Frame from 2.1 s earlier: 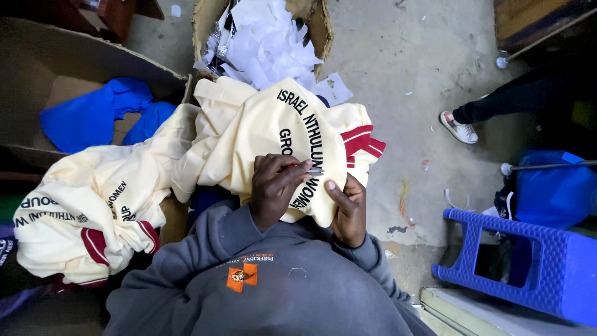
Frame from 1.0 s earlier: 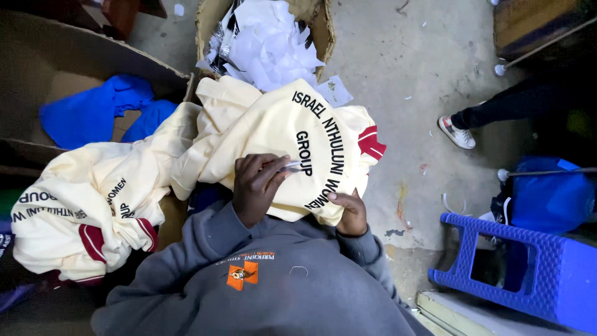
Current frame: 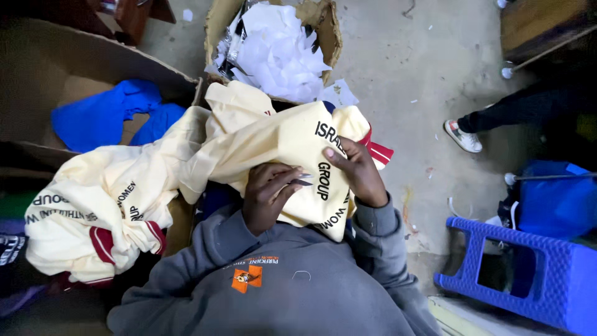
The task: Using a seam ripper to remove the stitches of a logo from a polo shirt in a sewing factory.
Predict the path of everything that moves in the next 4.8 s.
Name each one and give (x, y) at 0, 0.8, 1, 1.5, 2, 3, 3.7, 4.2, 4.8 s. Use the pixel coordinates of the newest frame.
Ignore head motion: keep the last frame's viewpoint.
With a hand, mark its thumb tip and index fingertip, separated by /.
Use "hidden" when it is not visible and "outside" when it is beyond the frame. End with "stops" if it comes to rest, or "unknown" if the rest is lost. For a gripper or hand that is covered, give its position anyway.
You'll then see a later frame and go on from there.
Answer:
right hand: (317, 150)/(315, 151) (318, 158)/(315, 160) (326, 157)/(325, 160) (328, 161)/(330, 166) stops

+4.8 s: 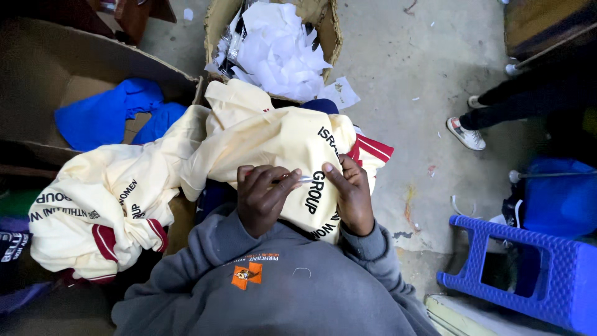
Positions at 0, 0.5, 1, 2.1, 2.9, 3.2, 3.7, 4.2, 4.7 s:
cream polo shirt with red trim and black lettering: (277, 159) (276, 152) (301, 141) stops
small metal thread snips (seam ripper) with red handle: (299, 178) (282, 160) (286, 161) (312, 188) stops
left hand: (300, 180)/(302, 172) (286, 167)/(282, 151) (289, 170)/(287, 154) (313, 194)/(316, 179) stops
right hand: (324, 161)/(323, 162) (346, 181)/(339, 175) (356, 161)/(351, 155) (338, 169)/(338, 165) stops

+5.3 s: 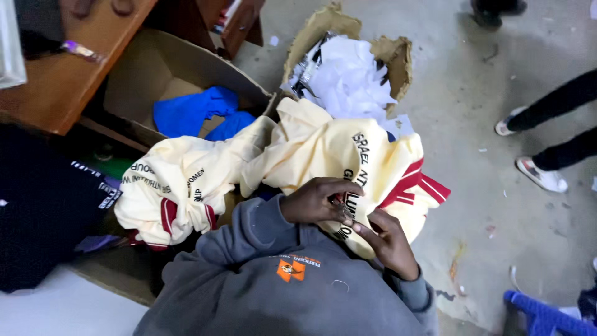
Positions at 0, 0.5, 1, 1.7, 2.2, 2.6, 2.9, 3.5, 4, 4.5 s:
cream polo shirt with red trim and black lettering: (331, 173) (240, 99) (182, 162) (189, 161) stops
cream polo shirt with red trim and black lettering: (412, 207) (412, 207) (412, 207) (351, 185) (398, 212) (370, 186) (367, 179) stops
small metal thread snips (seam ripper) with red handle: (338, 199) (155, 72) (182, 188) (225, 208) (322, 253) (357, 170) (355, 190) (372, 205) stops
left hand: (354, 224)/(363, 189) (177, 53)/(161, 47) (184, 190)/(182, 187) (343, 194)/(331, 186) (346, 255)/(333, 224) (360, 179)/(364, 148) (353, 201)/(367, 178) (367, 219)/(376, 201) stops
right hand: (352, 226)/(349, 212) (424, 209)/(419, 201) (400, 202)/(400, 194) (375, 215)/(384, 210) (354, 292)/(362, 267) (390, 194)/(379, 183) (402, 195)/(389, 182) (404, 202)/(387, 197) stops

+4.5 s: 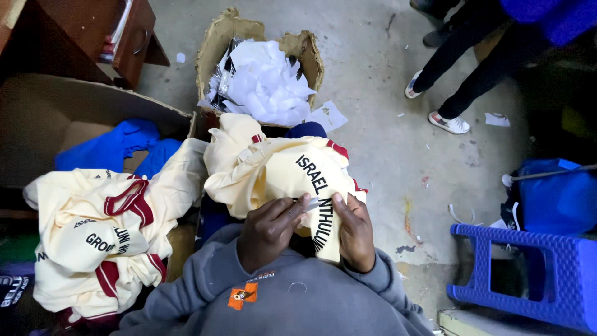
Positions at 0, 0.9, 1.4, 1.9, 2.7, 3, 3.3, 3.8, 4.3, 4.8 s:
cream polo shirt with red trim and black lettering: (283, 179) (275, 185) (276, 191) (261, 189) (268, 181) (281, 179) (283, 183) (292, 178) (289, 174) (286, 174)
small metal thread snips (seam ripper) with red handle: (307, 202) (304, 200) (304, 197) (291, 185) (285, 180) (289, 184) (308, 202) (315, 211) (308, 203) (306, 204)
left hand: (306, 215)/(310, 198) (301, 212)/(308, 197) (305, 207)/(311, 193) (290, 194)/(289, 172) (286, 188)/(287, 169) (294, 190)/(294, 167) (312, 213)/(317, 187) (318, 225)/(322, 197) (313, 213)/(314, 197) (310, 211)/(311, 198)
right hand: (335, 190)/(316, 189) (330, 192)/(314, 193) (323, 193)/(316, 196) (307, 218)/(309, 190) (363, 171)/(361, 170) (342, 207)/(356, 213) (343, 185)/(335, 179) (344, 174)/(333, 180) (326, 183)/(325, 182) (329, 179)/(324, 185)

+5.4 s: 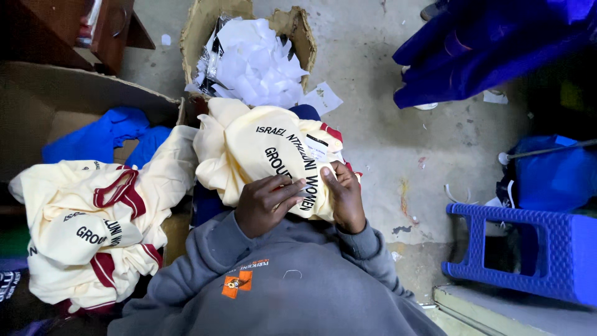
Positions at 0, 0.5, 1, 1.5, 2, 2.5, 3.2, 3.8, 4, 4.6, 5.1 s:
right hand: (321, 163)/(316, 169) (320, 164)/(315, 170) (319, 165)/(314, 171) (318, 166)/(313, 172) (317, 167)/(313, 173) (314, 176)/(312, 181) (318, 174)/(321, 188) (318, 170)/(319, 182) (319, 170)/(320, 183) (319, 172)/(320, 185) (316, 180)/(318, 193)

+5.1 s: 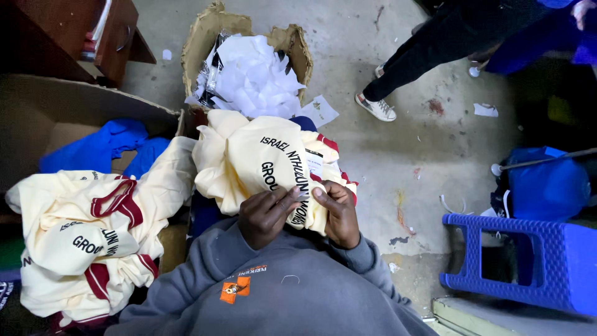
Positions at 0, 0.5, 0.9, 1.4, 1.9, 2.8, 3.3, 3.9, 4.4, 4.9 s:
right hand: (313, 189)/(316, 201) (315, 189)/(317, 201) (314, 190)/(317, 202) (310, 195)/(318, 206) (315, 208)/(329, 209) (317, 201)/(330, 204) stops

